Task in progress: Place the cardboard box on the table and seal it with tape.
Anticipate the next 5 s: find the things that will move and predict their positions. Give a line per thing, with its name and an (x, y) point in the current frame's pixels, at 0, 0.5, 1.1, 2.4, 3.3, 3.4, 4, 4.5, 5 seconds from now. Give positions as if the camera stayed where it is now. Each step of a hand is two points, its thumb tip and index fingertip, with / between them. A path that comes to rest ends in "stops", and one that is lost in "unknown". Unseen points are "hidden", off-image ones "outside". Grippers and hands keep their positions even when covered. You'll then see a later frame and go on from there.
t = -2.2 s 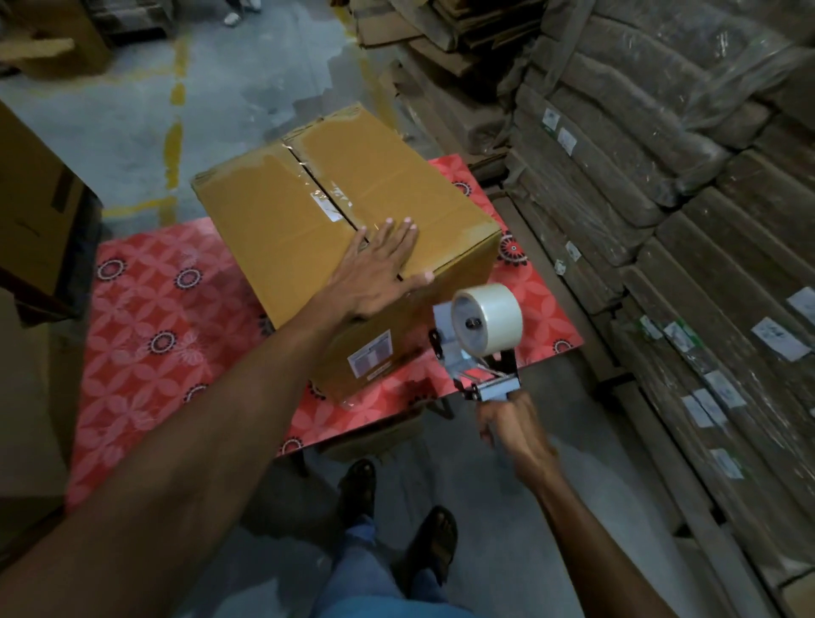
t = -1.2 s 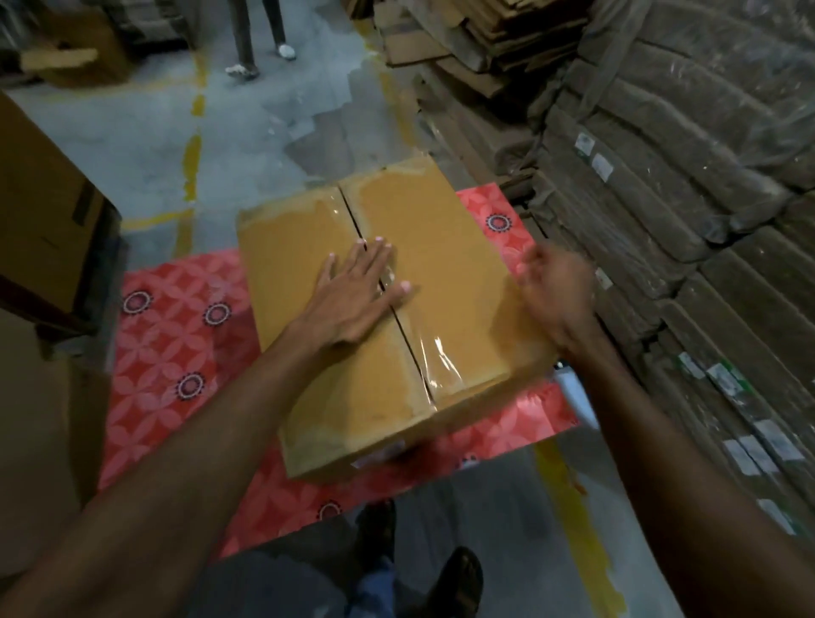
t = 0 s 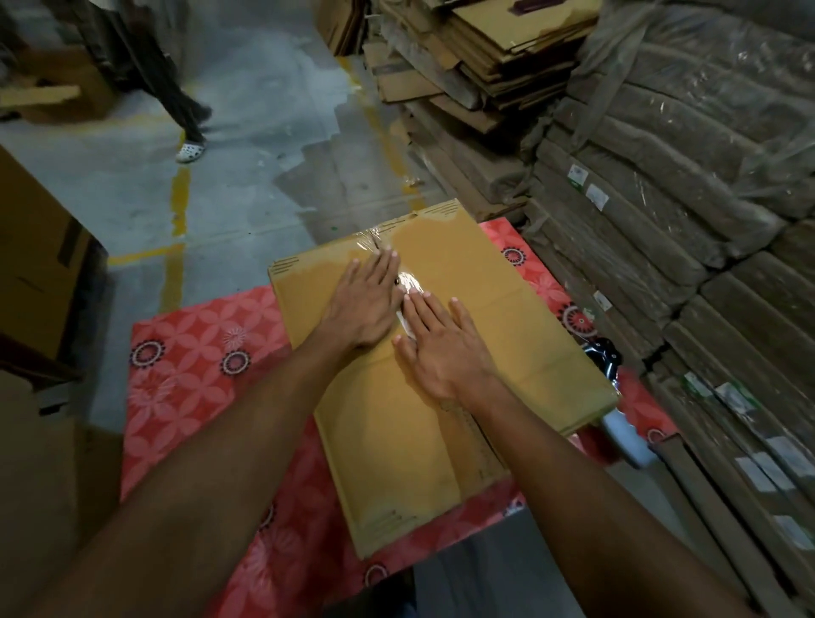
brown cardboard box: (433, 357) (433, 357) (433, 357) (345, 398) (372, 397) stops
tape dispenser gun with tape roll: (606, 372) (606, 372) (606, 372) (582, 376) (579, 227) (569, 223) (540, 256) (517, 239) (507, 255)
left hand: (402, 285)/(393, 251) (410, 295)/(395, 260) (451, 353)/(432, 309) (509, 369)/(493, 319) (485, 238)/(496, 263) (483, 222)/(504, 257) (459, 261)/(486, 273) (444, 242)/(456, 236) (445, 227)/(448, 233)
right hand: (401, 333)/(409, 293) (446, 420)/(454, 367) (483, 482)/(495, 422) (599, 416)/(612, 413) (564, 308)/(558, 304) (551, 314)/(542, 302) (536, 334)/(537, 318) (509, 302)/(511, 316) (498, 317)/(501, 321)

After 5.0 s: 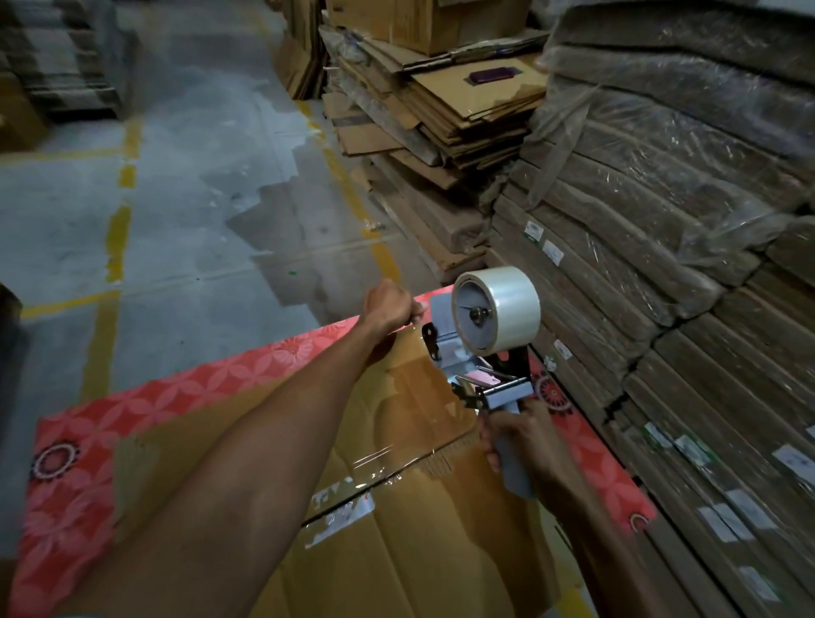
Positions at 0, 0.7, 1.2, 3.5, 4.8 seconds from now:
tape dispenser gun with tape roll: (486, 353) (470, 351) (482, 352) (654, 582) (641, 608)
left hand: (418, 313)/(421, 323) (417, 311)/(418, 318) (411, 336)/(418, 345) (522, 451)/(507, 427) (608, 543)/(572, 527)
right hand: (483, 434)/(487, 439) (472, 424)/(477, 433) (489, 432)/(489, 442) outside outside

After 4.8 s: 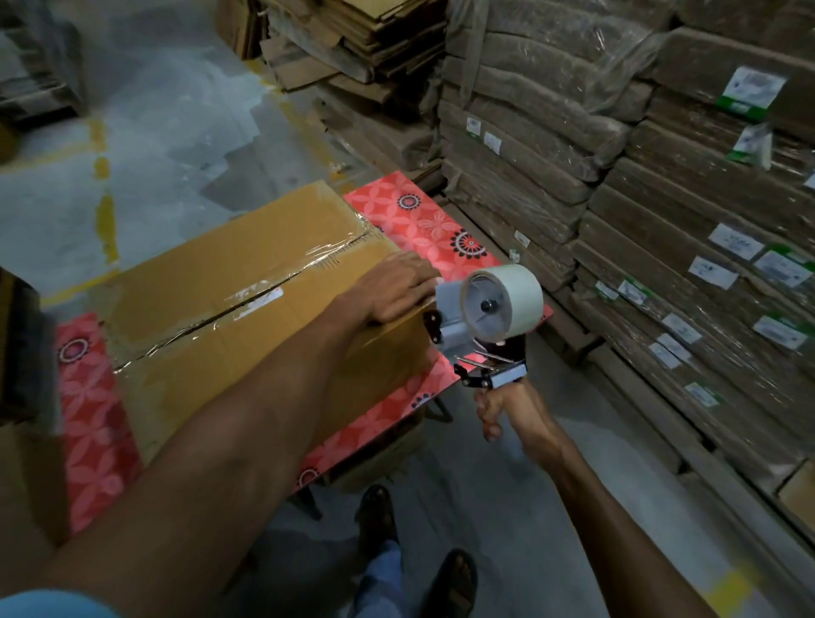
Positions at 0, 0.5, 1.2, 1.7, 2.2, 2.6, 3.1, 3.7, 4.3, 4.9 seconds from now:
brown cardboard box: (265, 331) (265, 331) (265, 331) (265, 331) (265, 331) (265, 331) (265, 331) (274, 333) (223, 302) (261, 324)
tape dispenser gun with tape roll: (486, 331) (494, 284) (480, 285) stops
left hand: (442, 278)/(433, 288) (446, 307)/(445, 290) (329, 193)/(327, 177) (320, 179)/(320, 191) (338, 210)/(339, 186) (347, 212)/(345, 188) (367, 238)/(370, 211) (337, 255)/(332, 227) (128, 283)/(88, 270) (293, 311)/(283, 277)
right hand: (486, 413)/(487, 410) (486, 337)/(497, 333) (342, 197)/(343, 199) (318, 213)/(330, 185) (338, 234)/(346, 204) (367, 269)/(375, 236) (402, 298)/(419, 263) (385, 314)/(440, 312) (293, 262)/(297, 236) (303, 426)/(283, 344)

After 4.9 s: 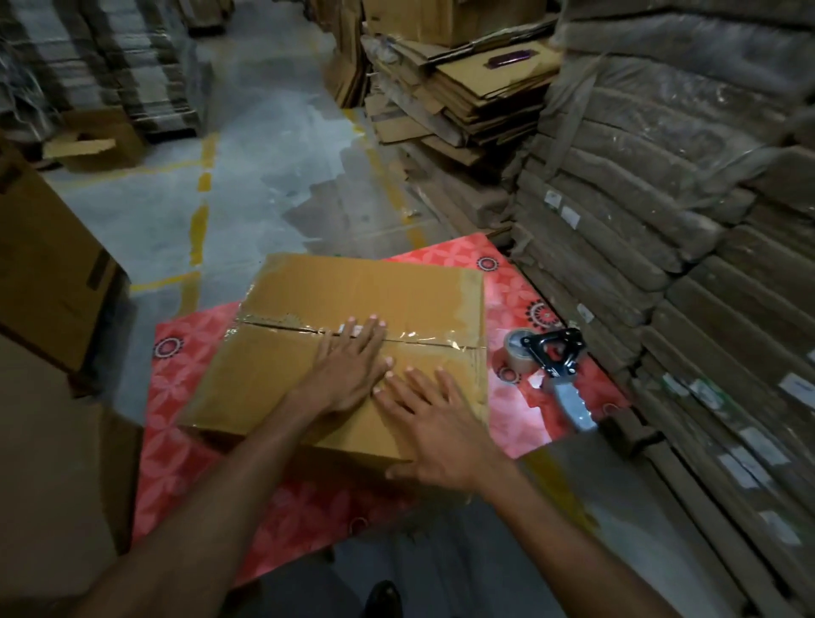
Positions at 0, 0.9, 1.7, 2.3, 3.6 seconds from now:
brown cardboard box: (350, 363) (375, 361) stops
tape dispenser gun with tape roll: (550, 362) (550, 358) (507, 219) (485, 220) (464, 232)
left hand: (390, 360)/(382, 325) (496, 331)/(492, 295) (479, 221)/(463, 228) (431, 224)/(440, 230) (423, 236)/(411, 244)
right hand: (386, 478)/(377, 392) (550, 397)/(567, 400) (517, 280)/(494, 264) (489, 276)/(479, 264) (475, 278)/(476, 273)

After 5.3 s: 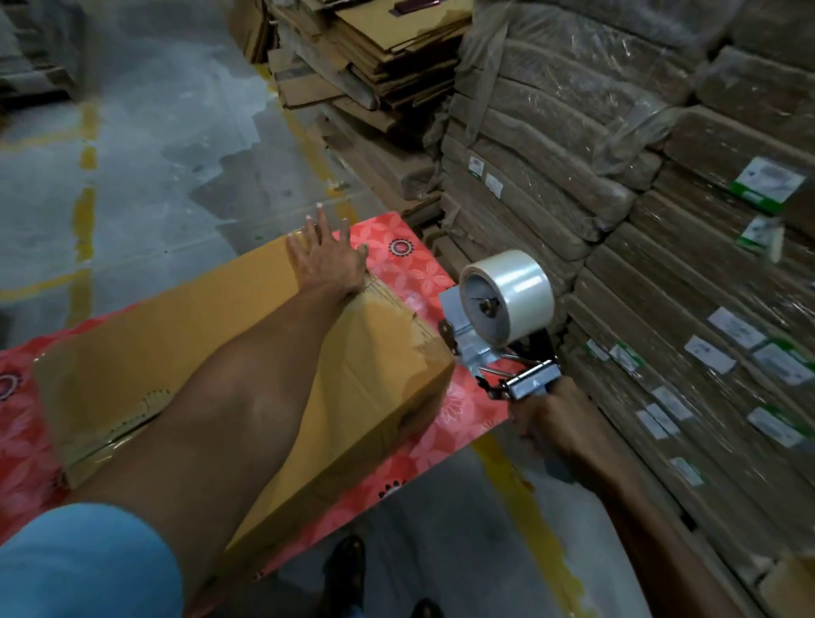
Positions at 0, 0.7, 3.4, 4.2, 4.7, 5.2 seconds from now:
tape dispenser gun with tape roll: (503, 334) (475, 273) (456, 369) (487, 394) (467, 348) (474, 344)
left hand: (365, 244)/(342, 220) (417, 316)/(445, 333) (404, 319)/(407, 310) (429, 347)/(412, 339) (429, 374)/(421, 329) (299, 223)/(301, 211)
right hand: (514, 404)/(498, 401) (473, 371)/(467, 359) (475, 448)/(472, 466) (457, 473)/(463, 471) (464, 399)/(474, 392) (305, 237)/(311, 224)

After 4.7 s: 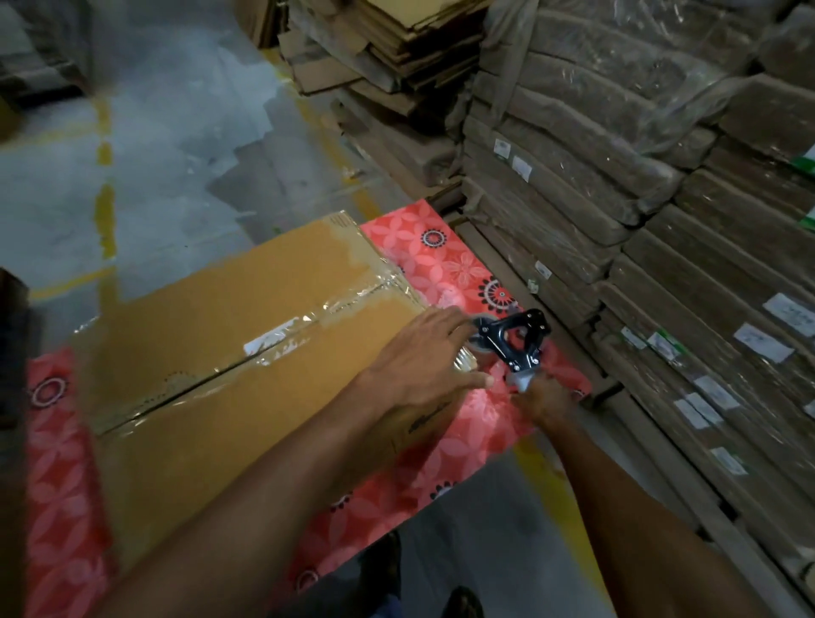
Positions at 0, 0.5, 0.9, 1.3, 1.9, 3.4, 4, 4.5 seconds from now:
brown cardboard box: (274, 376) (274, 376) (274, 376) (274, 376) (274, 376) (287, 386) (287, 403) (287, 403)
left hand: (491, 376)/(475, 326) (341, 218)/(339, 204) (341, 216)/(339, 225) (353, 221)/(345, 203) (393, 268)/(398, 244) (267, 386)/(251, 341) (195, 419)/(186, 372) (170, 456)/(103, 441)
right hand: (515, 396)/(523, 388) (349, 233)/(353, 219) (345, 243)/(354, 218) (365, 284)/(378, 246) (395, 311)/(405, 274) (263, 379)/(258, 338) (336, 330)/(340, 289) (387, 352)/(403, 307)

